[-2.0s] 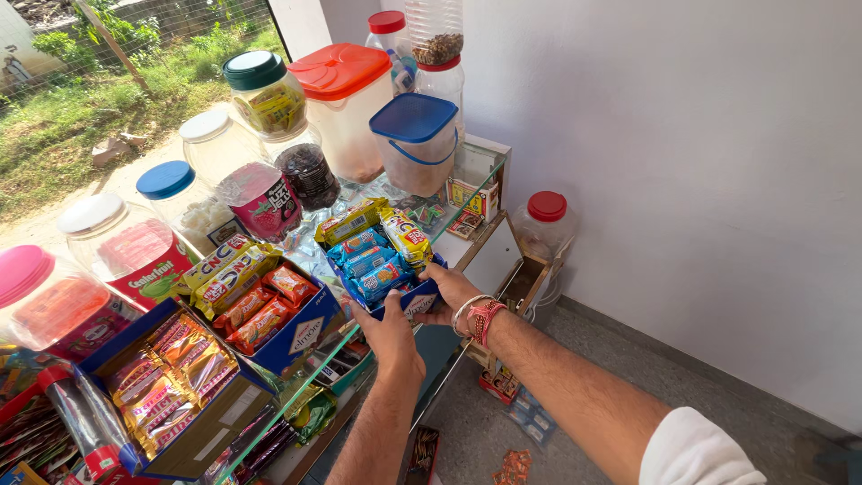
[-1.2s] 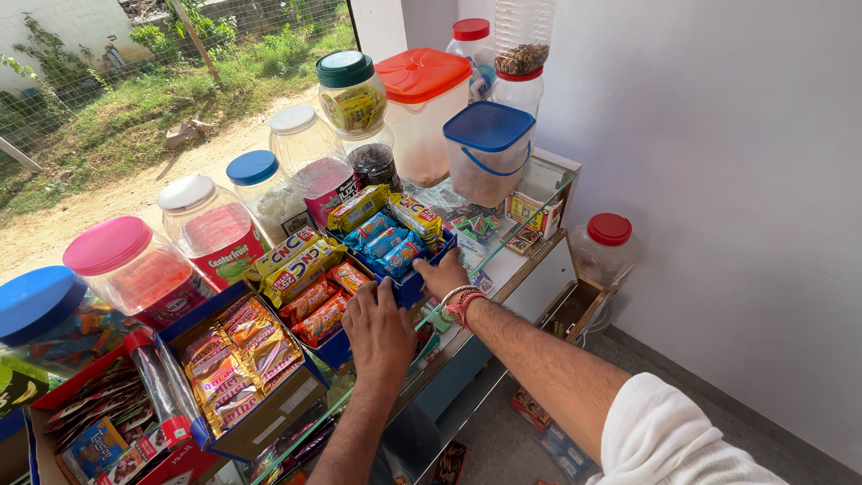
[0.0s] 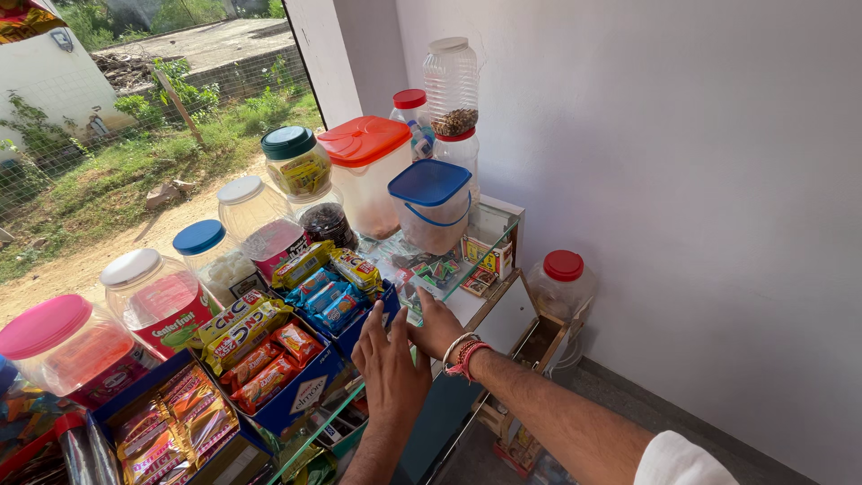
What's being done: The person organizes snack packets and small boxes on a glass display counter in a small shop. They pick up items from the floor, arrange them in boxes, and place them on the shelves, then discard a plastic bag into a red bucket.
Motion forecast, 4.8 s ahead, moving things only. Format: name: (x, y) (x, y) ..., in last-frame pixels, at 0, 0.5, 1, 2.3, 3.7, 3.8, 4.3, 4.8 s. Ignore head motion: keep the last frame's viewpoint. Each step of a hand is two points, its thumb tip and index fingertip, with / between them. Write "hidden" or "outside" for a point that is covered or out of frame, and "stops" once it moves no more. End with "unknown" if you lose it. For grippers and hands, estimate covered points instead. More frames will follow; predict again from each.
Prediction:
red box of Parle-G and CNC biscuits: (516, 455) (516, 455) (516, 455) (516, 455) (516, 455) (516, 455) (535, 433) (538, 445)
left hand: (419, 346)/(399, 309) (530, 350)/(513, 292) (441, 337)/(427, 290) (533, 398)/(536, 358) (513, 469)/(508, 481) (508, 463)/(504, 471) (516, 462)/(517, 464) (513, 480)/(514, 478)
right hand: (400, 328)/(423, 286) (506, 324)/(510, 286) (435, 319)/(432, 279) (537, 391)/(537, 347) outside outside outside outside

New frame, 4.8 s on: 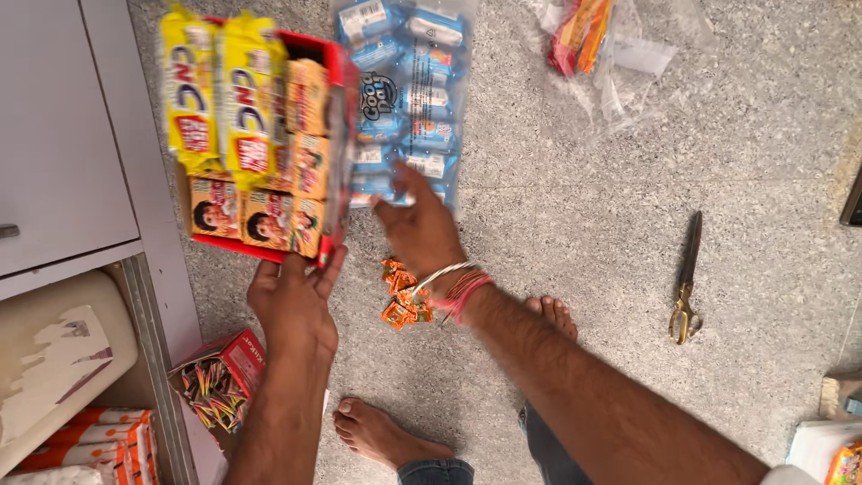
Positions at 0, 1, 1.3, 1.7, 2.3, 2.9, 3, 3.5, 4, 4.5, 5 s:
red box of Parle-G and CNC biscuits: (259, 141) (414, 128) (415, 131) (490, 155) hidden hidden hidden hidden hidden hidden hidden
left hand: (297, 247)/(299, 234) (333, 164)/(327, 151) (342, 176)/(353, 175) (401, 217)/(401, 205) unknown
right hand: (377, 208)/(397, 170) (417, 241)/(450, 209) (438, 231)/(445, 211) (526, 246)/(509, 224) unknown

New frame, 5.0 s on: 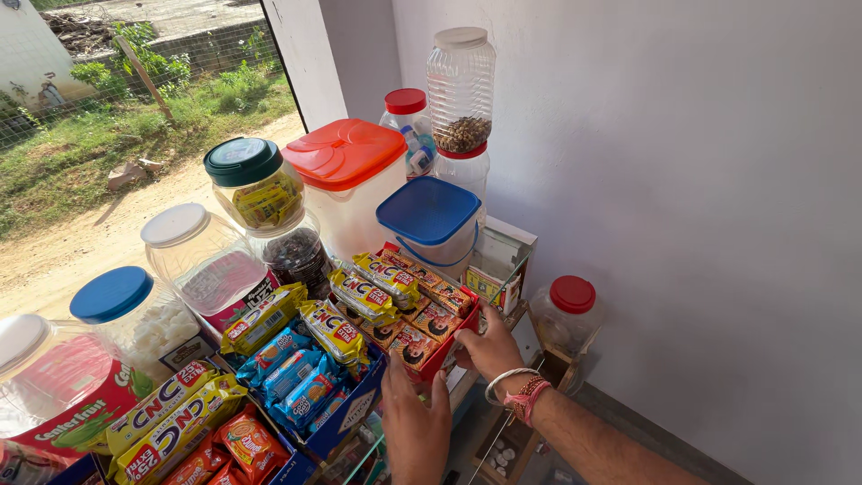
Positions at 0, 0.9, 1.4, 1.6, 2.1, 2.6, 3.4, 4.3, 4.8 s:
red box of Parle-G and CNC biscuits: (401, 310) (379, 298) (379, 296) (380, 297) (380, 297) (379, 295) (371, 308) (371, 308) hidden
left hand: (439, 375)/(389, 348) (404, 373)/(384, 341) (398, 378)/(387, 346) (398, 382)/(385, 345) (403, 376)/(386, 344) (414, 383)/(391, 345) (574, 408)/(580, 343) outside/(719, 481) outside
right hand: (460, 334)/(475, 302) (406, 366)/(434, 299) (407, 373)/(435, 304) (406, 373)/(435, 304) (408, 371)/(431, 306) (417, 372)/(427, 310) (576, 396)/(577, 349) outside outside

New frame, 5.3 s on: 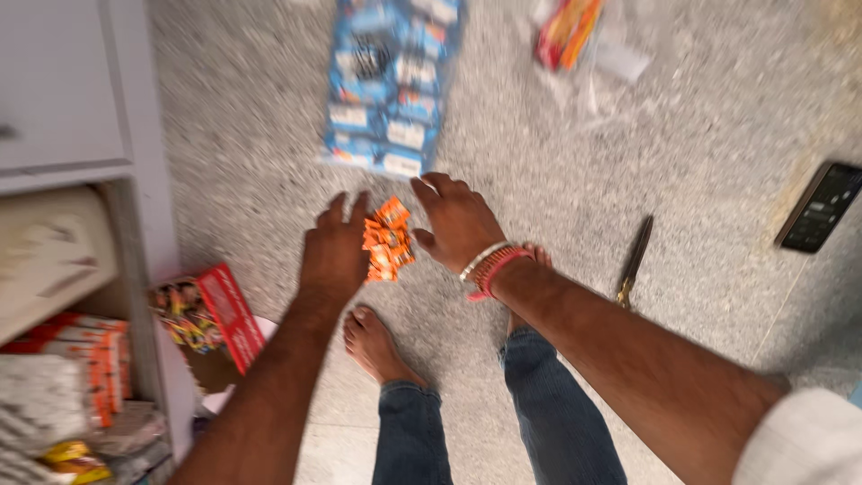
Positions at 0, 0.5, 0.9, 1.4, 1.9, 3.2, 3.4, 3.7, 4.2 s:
bunch of small orange sachets: (387, 240) (382, 239) (381, 234) (387, 239) (394, 236) (423, 194) (423, 188) (422, 185) (418, 181)
left hand: (364, 256)/(362, 193) (373, 282)/(345, 209) (389, 266)/(356, 208) (395, 261)/(369, 227) (402, 259)/(382, 234) (427, 199)/(414, 181) (423, 190)/(412, 175) (418, 177)/(412, 174) (390, 159)/(402, 162)
right hand: (418, 235)/(418, 179) (408, 260)/(393, 195) (404, 243)/(382, 197) (402, 251)/(396, 214) (403, 255)/(402, 228) (443, 175)/(425, 169) (436, 180)/(429, 159) (431, 191)/(423, 159) (420, 186)/(421, 166)

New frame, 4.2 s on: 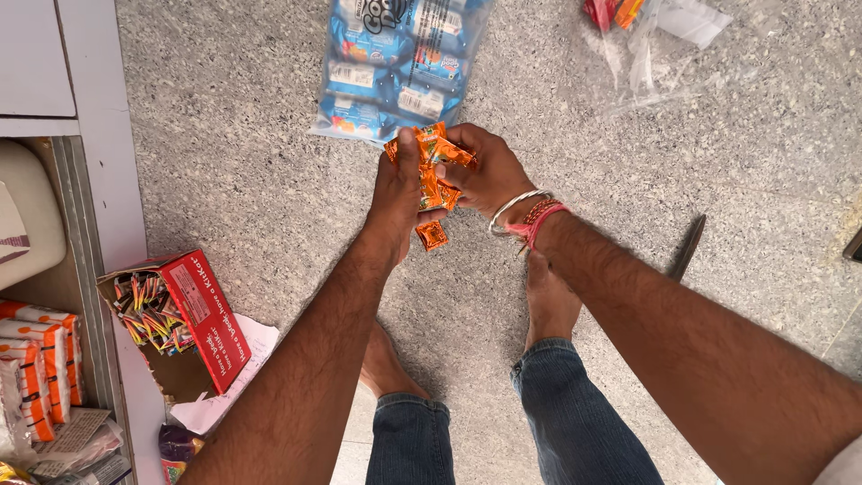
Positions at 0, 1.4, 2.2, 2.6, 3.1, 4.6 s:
bunch of small orange sachets: (434, 164) (466, 204) outside hidden hidden hidden
left hand: (402, 134)/(414, 142) (429, 239)/(416, 239) outside unknown
right hand: (436, 171)/(437, 148) (455, 222)/(463, 189) outside unknown

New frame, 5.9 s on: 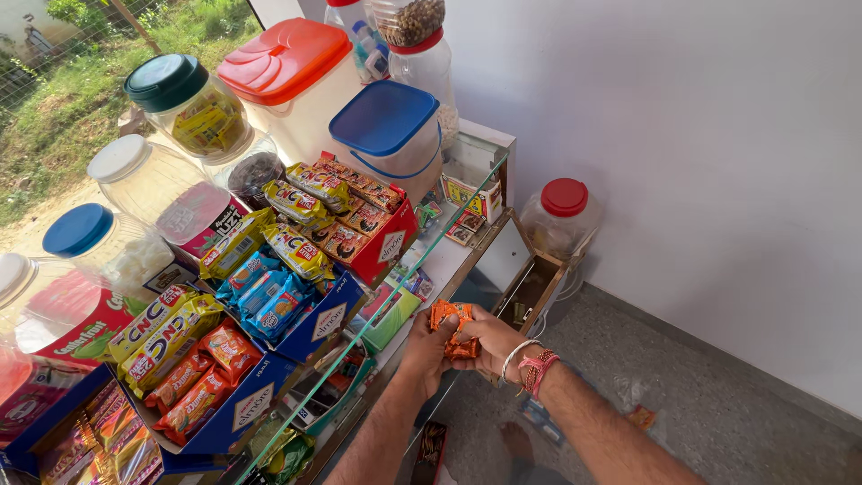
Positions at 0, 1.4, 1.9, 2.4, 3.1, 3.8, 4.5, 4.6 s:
bunch of small orange sachets: (454, 327) (405, 331) (403, 332) (399, 338) (411, 334) stops
left hand: (453, 314)/(444, 309) (395, 314)/(386, 322) (394, 315)/(387, 323) (391, 320)/(382, 329) (405, 318)/(399, 324) (400, 323)/(391, 332) stops
right hand: (460, 331)/(448, 315) (433, 281)/(426, 270) (410, 291)/(404, 286) (429, 279)/(428, 277) (439, 285)/(441, 276) (410, 307)/(415, 277) (401, 305)/(412, 280) (400, 302)/(412, 280)

